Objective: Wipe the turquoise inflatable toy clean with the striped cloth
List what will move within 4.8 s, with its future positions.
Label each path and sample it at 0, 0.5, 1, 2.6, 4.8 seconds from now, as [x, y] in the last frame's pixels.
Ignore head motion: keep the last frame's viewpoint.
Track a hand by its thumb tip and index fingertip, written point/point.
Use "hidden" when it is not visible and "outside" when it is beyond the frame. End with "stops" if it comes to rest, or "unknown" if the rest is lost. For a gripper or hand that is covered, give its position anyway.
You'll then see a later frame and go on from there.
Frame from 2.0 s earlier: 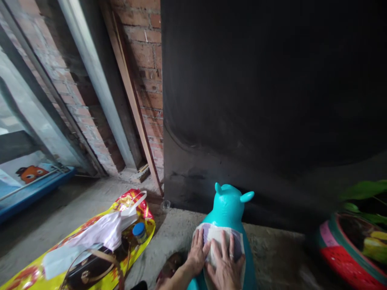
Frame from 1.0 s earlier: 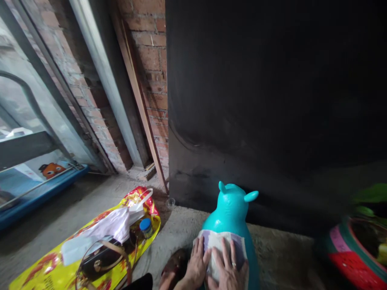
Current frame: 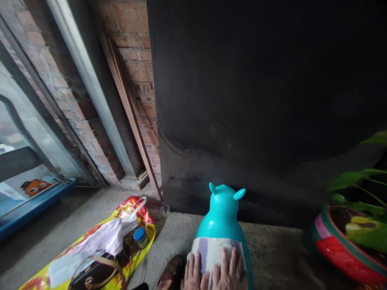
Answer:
purple and white striped cloth: [216, 258] [217, 246] [219, 266] [217, 247] [216, 250]
left hand: [204, 272]/[197, 255] [206, 261]/[198, 245] unknown
right hand: [218, 264]/[224, 251] [222, 250]/[224, 235] [229, 275]/[235, 258] [226, 250]/[230, 238] unknown

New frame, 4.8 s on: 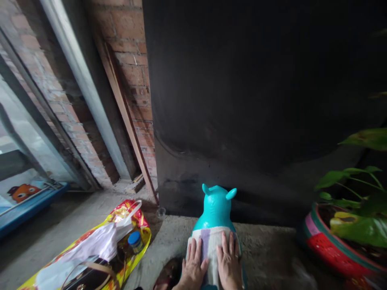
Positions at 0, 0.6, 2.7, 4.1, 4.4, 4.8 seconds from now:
purple and white striped cloth: [212, 251] [215, 255] [211, 259] [211, 262] [212, 281] [211, 278]
left hand: [205, 259]/[198, 241] [207, 266]/[199, 245] [197, 259]/[192, 250] [197, 275]/[193, 259] outside/[192, 276] [197, 289]/[203, 256]

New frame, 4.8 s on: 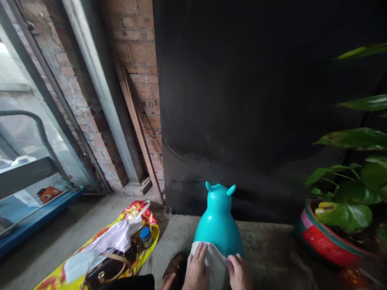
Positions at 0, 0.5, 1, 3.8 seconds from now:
purple and white striped cloth: [213, 264] [218, 278] [218, 258] [217, 239]
left hand: [202, 273]/[207, 247] [193, 274]/[204, 260] [192, 236]/[199, 231] [207, 244]/[209, 232]
right hand: [228, 260]/[225, 261] [236, 265]/[233, 268] [242, 233]/[239, 236] [222, 230]/[231, 226]

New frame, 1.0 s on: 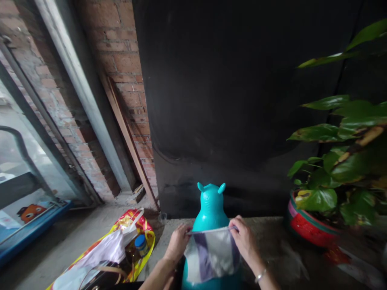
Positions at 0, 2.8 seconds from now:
purple and white striped cloth: [212, 254] [212, 237]
left hand: [186, 237]/[194, 231] [203, 243]/[204, 232]
right hand: [233, 227]/[230, 231] [217, 228]/[225, 223]

